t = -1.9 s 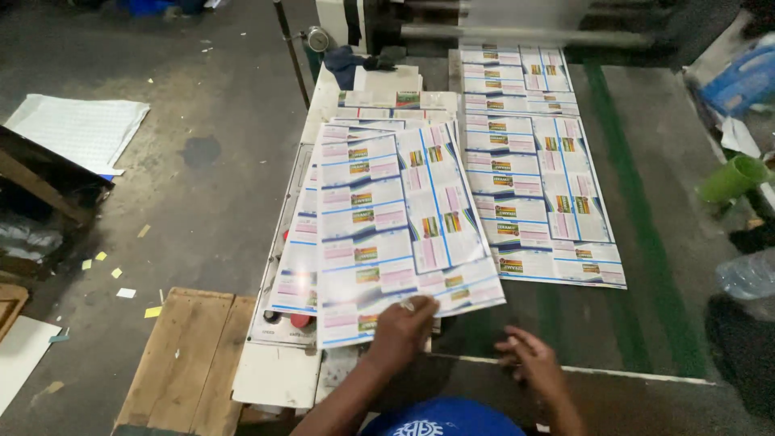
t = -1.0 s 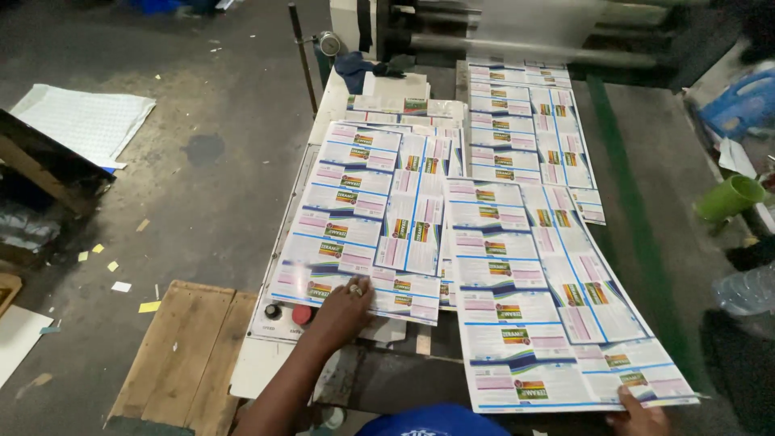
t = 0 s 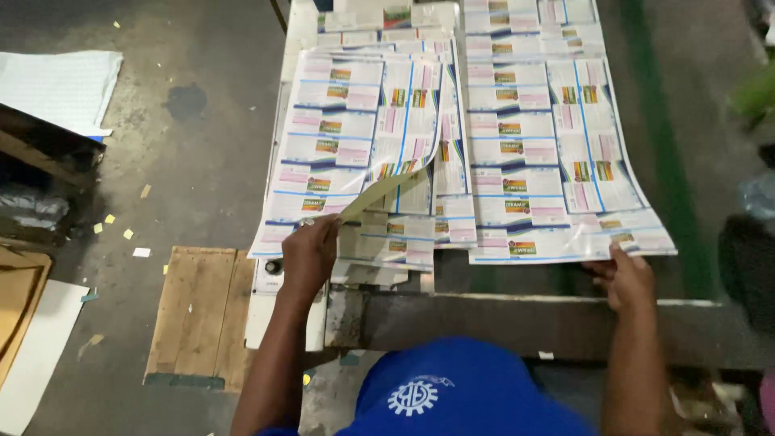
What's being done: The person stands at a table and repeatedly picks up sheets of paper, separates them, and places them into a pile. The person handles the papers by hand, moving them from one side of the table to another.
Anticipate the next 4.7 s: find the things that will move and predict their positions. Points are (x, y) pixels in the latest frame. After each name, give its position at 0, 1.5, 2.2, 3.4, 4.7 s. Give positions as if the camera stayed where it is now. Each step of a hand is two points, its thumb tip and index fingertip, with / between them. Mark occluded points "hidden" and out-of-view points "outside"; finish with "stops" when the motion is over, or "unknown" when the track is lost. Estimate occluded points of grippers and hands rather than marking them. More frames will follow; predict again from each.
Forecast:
printed label sheet: (551, 157) (518, 75) hidden hidden hidden
printed label sheet: (357, 139) (552, 223) (545, 169) (517, 59) hidden
printed label sheet: (390, 236) (357, 152) (365, 153) (556, 210) (548, 158)
printed label sheet: hidden hidden hidden (372, 137) (387, 149)
left hand: (338, 229)/(339, 222) (363, 237)/(366, 235) (376, 238)/(376, 232) (375, 250)/(356, 211) (382, 251)/(387, 241)
right hand: (613, 247)/(608, 245) (633, 330)/(629, 326) (611, 264)/(609, 261) (627, 319)/(626, 309) (603, 260)/(600, 253)

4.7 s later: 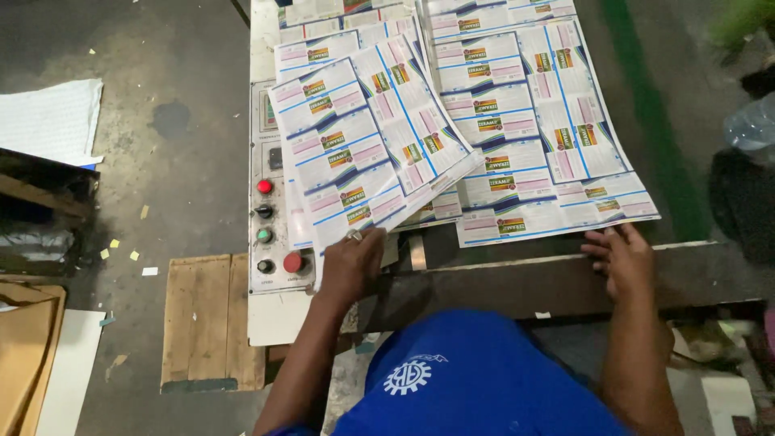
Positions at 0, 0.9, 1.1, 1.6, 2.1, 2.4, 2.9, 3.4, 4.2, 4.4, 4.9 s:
printed label sheet: (533, 131) (506, 64) (506, 64) (506, 64) (506, 64) (506, 64) hidden hidden hidden hidden hidden
printed label sheet: (366, 143) (544, 184) (566, 188) (575, 188) (572, 179) (562, 169) (591, 113) (591, 113) (591, 113) (591, 113) hidden
printed label sheet: (327, 51) (327, 51) (327, 51) (327, 51) (372, 134) (374, 140) (365, 140) (460, 213) (620, 231) (616, 216) (583, 109)
printed label sheet: hidden hidden hidden hidden hidden hidden (421, 204) (421, 204) (421, 204) (391, 146) (422, 193)
left hand: (378, 245)/(381, 233) (382, 240)/(371, 211) (373, 241)/(370, 215) (379, 241)/(372, 213) (370, 227)/(371, 227) (376, 229)/(368, 234) (360, 206)/(359, 203) (496, 303)/(491, 281) (401, 247)/(394, 224) (396, 245)/(395, 226) (435, 268)/(440, 255)
right hand: (607, 228)/(603, 221) (617, 274)/(621, 262) (636, 288)/(643, 278) (633, 294)/(636, 284) (621, 273)/(623, 263) (591, 233)/(592, 227) (575, 205)/(576, 193) (518, 263)/(514, 252) (632, 289)/(633, 277) (617, 260)/(617, 250) (588, 259)/(586, 243)

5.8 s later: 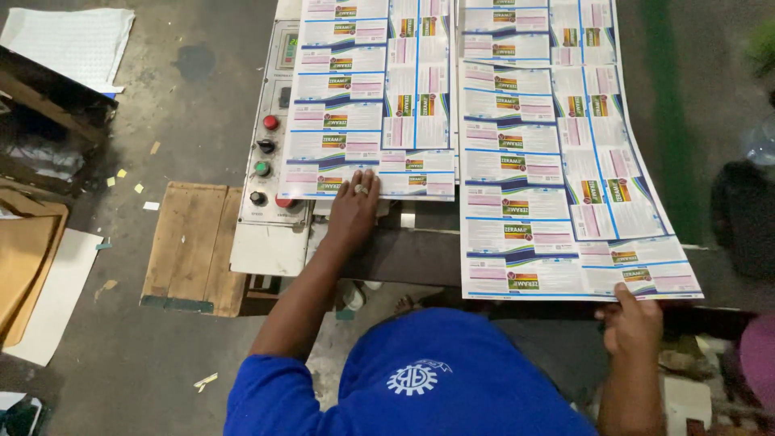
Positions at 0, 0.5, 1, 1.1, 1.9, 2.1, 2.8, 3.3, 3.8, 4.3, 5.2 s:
printed label sheet: (561, 179) (555, 181) (544, 143) (540, 36) (540, 36) (540, 36) (540, 36) (540, 36) hidden hidden hidden
printed label sheet: (373, 94) (367, 109) (375, 125) (380, 128) (524, 170) (551, 171) (577, 177) (580, 163) (630, 51) stops
printed label sheet: hidden hidden hidden hidden (364, 87) (370, 89) (373, 103) (379, 107) (385, 112) (461, 152) (575, 183)
printed label sheet: hidden hidden hidden hidden hidden hidden hidden (417, 192) (417, 192) (417, 192) (380, 110)
left hand: (375, 205)/(373, 174) (353, 211)/(357, 201) (375, 213)/(377, 203) (378, 214)/(378, 203) (403, 198)/(387, 164) (394, 201)/(379, 168) (367, 198)/(366, 198) (365, 193)/(365, 188) (379, 217)/(381, 204) (437, 244)/(440, 229) (369, 215)/(366, 208)
right hand: (618, 286)/(619, 279) (610, 289)/(612, 281) (597, 238)/(594, 234) (599, 248)/(597, 239) (587, 275)/(588, 267) (611, 291)/(612, 283) (615, 306)/(618, 299) (590, 262)/(589, 252) (553, 253)/(544, 257) (518, 249)/(516, 242) (621, 303)/(623, 295)

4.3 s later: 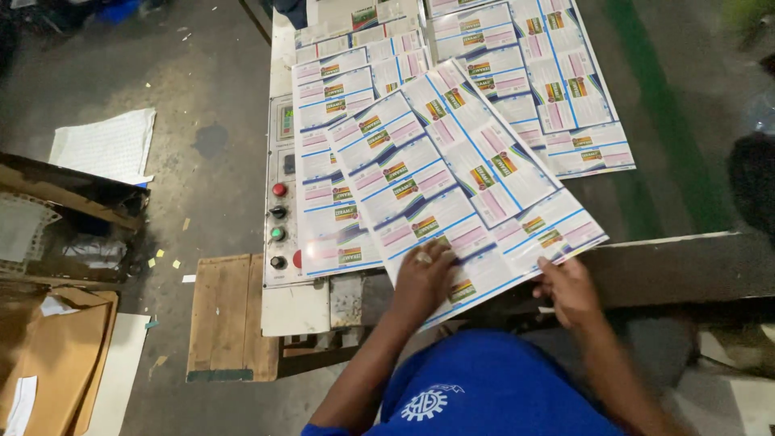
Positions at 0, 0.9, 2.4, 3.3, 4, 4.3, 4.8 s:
printed label sheet: (451, 188) (574, 196) (531, 105) (531, 105) hidden hidden hidden
printed label sheet: (333, 157) (373, 157) (455, 192) (575, 202) (546, 164) (526, 128) (526, 128)
printed label sheet: hidden hidden (331, 171) (366, 153) (363, 159) (363, 165) (441, 188)
left hand: (452, 273)/(453, 258) (382, 254)/(378, 248) (482, 296)/(480, 274) (371, 235)/(366, 234) (359, 242)/(359, 237) (373, 252)/(378, 238) (466, 289)/(462, 269)
right hand: (540, 262)/(536, 255) (663, 304)/(664, 295) (538, 272)/(536, 260) (672, 307)/(673, 297) (624, 238)/(620, 231) (590, 268)/(588, 255) (541, 269)/(537, 264)

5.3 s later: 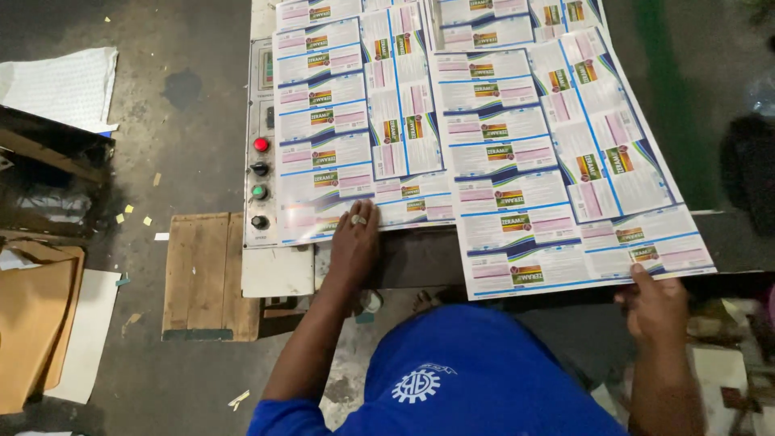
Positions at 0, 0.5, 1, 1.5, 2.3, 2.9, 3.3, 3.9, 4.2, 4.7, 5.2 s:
printed label sheet: (555, 163) (571, 172) (553, 130) (542, 84) (542, 84) (542, 84) hidden hidden hidden hidden hidden
printed label sheet: (357, 121) (363, 125) (351, 131) (380, 145) (553, 161) (575, 175) (555, 148) (526, 26) stops
printed label sheet: hidden hidden hidden hidden (348, 148) (352, 128) (351, 128) (405, 164) (452, 158) (558, 184) (571, 185)
printed label sheet: hidden hidden hidden hidden hidden hidden hidden hidden (331, 120) (331, 120) (354, 120)
left hand: (373, 230)/(371, 204) (376, 215)/(368, 217) (352, 201)/(350, 196) (433, 244)/(438, 229) (390, 236)/(379, 204) (375, 231)/(363, 203) (356, 218)/(359, 208) (453, 257)/(454, 243) (462, 247)/(460, 226) (385, 209)/(364, 178) (358, 192)/(349, 199)
right hand: (636, 266)/(637, 256) (643, 284)/(644, 276) (616, 217)/(618, 211) (515, 248)/(510, 232) (631, 251)/(630, 238) (650, 287)/(652, 275) (616, 246)/(615, 236) (517, 259)/(513, 241) (529, 245)/(526, 239) (639, 283)/(642, 271) (640, 292)/(644, 281)

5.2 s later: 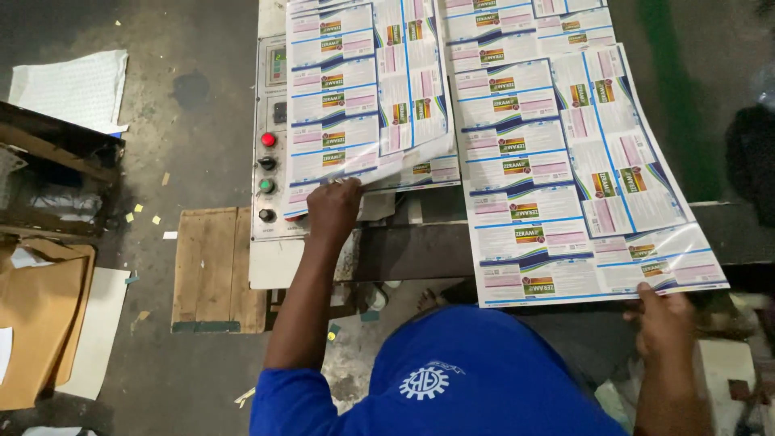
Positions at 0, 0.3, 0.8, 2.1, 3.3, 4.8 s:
printed label sheet: (572, 176) (563, 159) (547, 112) (547, 112) hidden hidden
printed label sheet: (366, 99) (375, 102) (372, 106) (567, 181) (546, 100) (546, 100)
printed label sheet: hidden hidden hidden (366, 105) (379, 124) (573, 180)
left hand: (363, 186)/(354, 193) (363, 203)/(364, 200) (371, 205)/(374, 190) (367, 203)/(369, 192) (391, 231)/(402, 216) (348, 189)/(351, 185)
right hand: (641, 286)/(645, 275) (620, 265)/(621, 257) (590, 246)/(604, 231) (631, 287)/(634, 277) (557, 259)/(553, 244) (626, 286)/(626, 277)

